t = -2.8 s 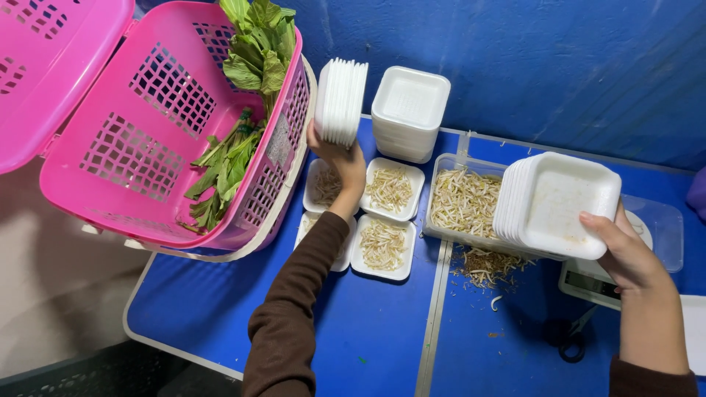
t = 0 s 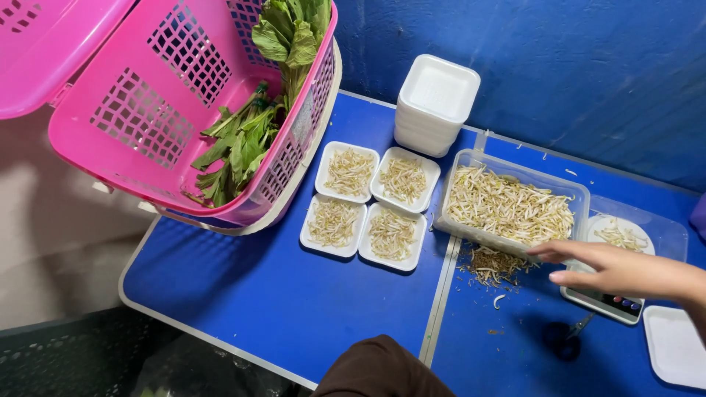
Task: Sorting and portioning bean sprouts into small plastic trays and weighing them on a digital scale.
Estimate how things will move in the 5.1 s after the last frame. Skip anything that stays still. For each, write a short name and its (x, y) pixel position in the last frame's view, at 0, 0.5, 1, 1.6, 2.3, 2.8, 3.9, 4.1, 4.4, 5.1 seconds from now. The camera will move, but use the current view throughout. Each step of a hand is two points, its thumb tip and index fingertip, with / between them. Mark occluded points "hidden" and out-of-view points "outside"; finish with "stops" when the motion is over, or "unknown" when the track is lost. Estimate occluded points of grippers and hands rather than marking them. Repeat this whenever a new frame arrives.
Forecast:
stack of white foam trays: (438, 96) (438, 96) (438, 96) (438, 96) (438, 95) (389, 84) (375, 91) (383, 98) (370, 105) (370, 98)
stack of white foam trays: (426, 140) (426, 140) (426, 140) (426, 140) (426, 140) (426, 140) (447, 110) (451, 112) (449, 117) (446, 122)
right hand: (547, 277)/(527, 254) (505, 248)/(485, 220) (526, 150)/(518, 137) (478, 130)/(486, 111) (462, 121)/(471, 106) (417, 106)/(418, 88) (402, 147)/(400, 132) (405, 139)/(399, 127) (415, 137)/(408, 119) (480, 113)/(483, 116)

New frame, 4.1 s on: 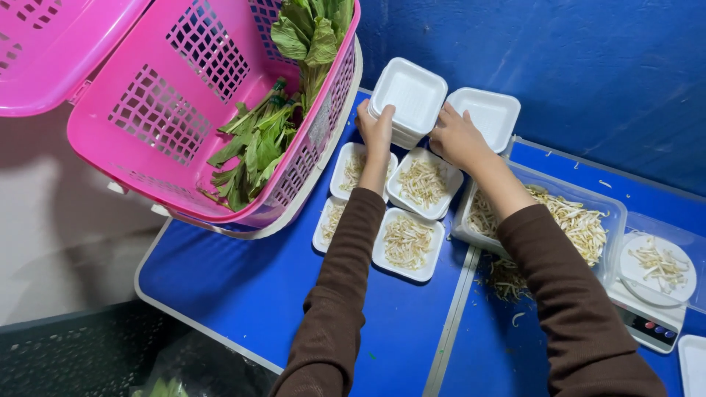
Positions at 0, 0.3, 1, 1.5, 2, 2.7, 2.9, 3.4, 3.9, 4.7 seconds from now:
stack of white foam trays: (407, 100) (393, 106) (394, 101) (387, 103) (398, 106) (391, 105) (388, 107) (393, 110) stops
stack of white foam trays: (482, 120) (480, 125) (473, 128) (473, 126) (470, 126) (455, 125) stops
left hand: (392, 109)/(367, 101) (380, 113)/(356, 108) (425, 140)/(424, 140) (435, 151)/(425, 149) (394, 107)/(385, 84) (414, 108)/(406, 93) (419, 89)/(418, 81) (407, 91)/(413, 85) (520, 189)/(528, 179) (529, 211)/(531, 201)
right hand: (429, 145)/(423, 132) (440, 144)/(433, 124) (510, 119)/(513, 122) (498, 111)/(507, 122) (491, 110)/(504, 124) (505, 107)/(512, 106) (448, 218)/(439, 210) (347, 389)/(347, 384) (465, 301)/(463, 298) (527, 218)/(531, 212)

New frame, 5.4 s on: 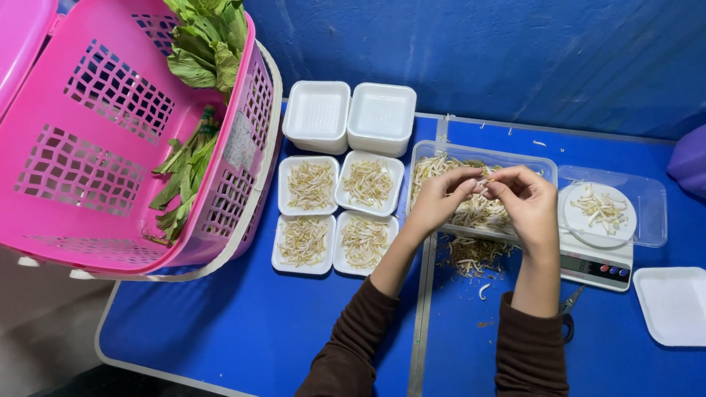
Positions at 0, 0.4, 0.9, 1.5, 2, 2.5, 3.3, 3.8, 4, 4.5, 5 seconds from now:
left hand: (472, 180)/(482, 169) (469, 179)/(475, 178) (469, 183)/(473, 178) (463, 182)/(465, 169) (475, 181)/(473, 173) (468, 173)/(468, 167) (468, 178)/(469, 171) (472, 182)/(473, 178) (472, 181)/(472, 178) (468, 178)/(469, 175) (469, 176)/(466, 164)
right hand: (486, 183)/(489, 176) (489, 181)/(492, 175) (496, 177)/(496, 167) (502, 173)/(507, 165) (481, 177)/(488, 170) (467, 183)/(471, 176) (481, 177)/(477, 167) (479, 180)/(470, 177) (479, 179)/(471, 175) (489, 180)/(482, 175) (484, 178)/(487, 169)

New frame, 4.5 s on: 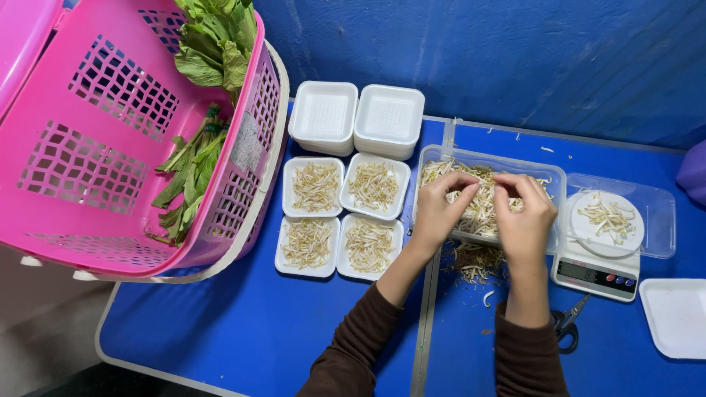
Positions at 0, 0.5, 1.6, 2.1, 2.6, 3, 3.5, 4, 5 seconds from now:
handful of bean sprouts: hidden hidden hidden hidden hidden hidden hidden (501, 174) (467, 201)
left hand: (477, 185)/(478, 181) (479, 182)/(476, 171) (440, 167)/(448, 155) (438, 167)/(446, 157) (441, 167)/(451, 156) (468, 179)/(477, 169) (470, 179)/(479, 170) (450, 166)/(457, 154) (465, 176)/(484, 169)
right hand: (498, 187)/(491, 182) (494, 185)/(497, 177) (694, 188)/(667, 179) (570, 189)/(568, 176) (448, 218)/(441, 193) (438, 219)/(435, 196) (455, 207)/(448, 200) (500, 176)/(498, 161) (481, 198)/(472, 181)

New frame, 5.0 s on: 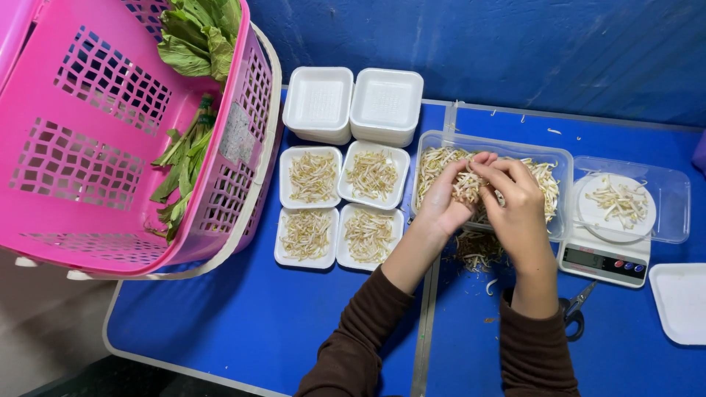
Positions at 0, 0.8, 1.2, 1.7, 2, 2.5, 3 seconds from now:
handful of bean sprouts: (467, 187) (487, 197) (488, 195) (478, 189) (475, 186) (462, 177) (461, 176)
left hand: (466, 161)/(485, 153) (486, 171)/(502, 172) (488, 171)/(500, 176) (482, 164)/(511, 159) (476, 161)/(506, 154) (453, 157)/(480, 144) (451, 157)/(477, 143)
right hand: (480, 184)/(470, 167) (506, 171)/(507, 149) (509, 175)/(505, 146) (531, 173)/(525, 164) (516, 181)/(511, 174) (472, 207)/(474, 198) (472, 203)/(467, 192)

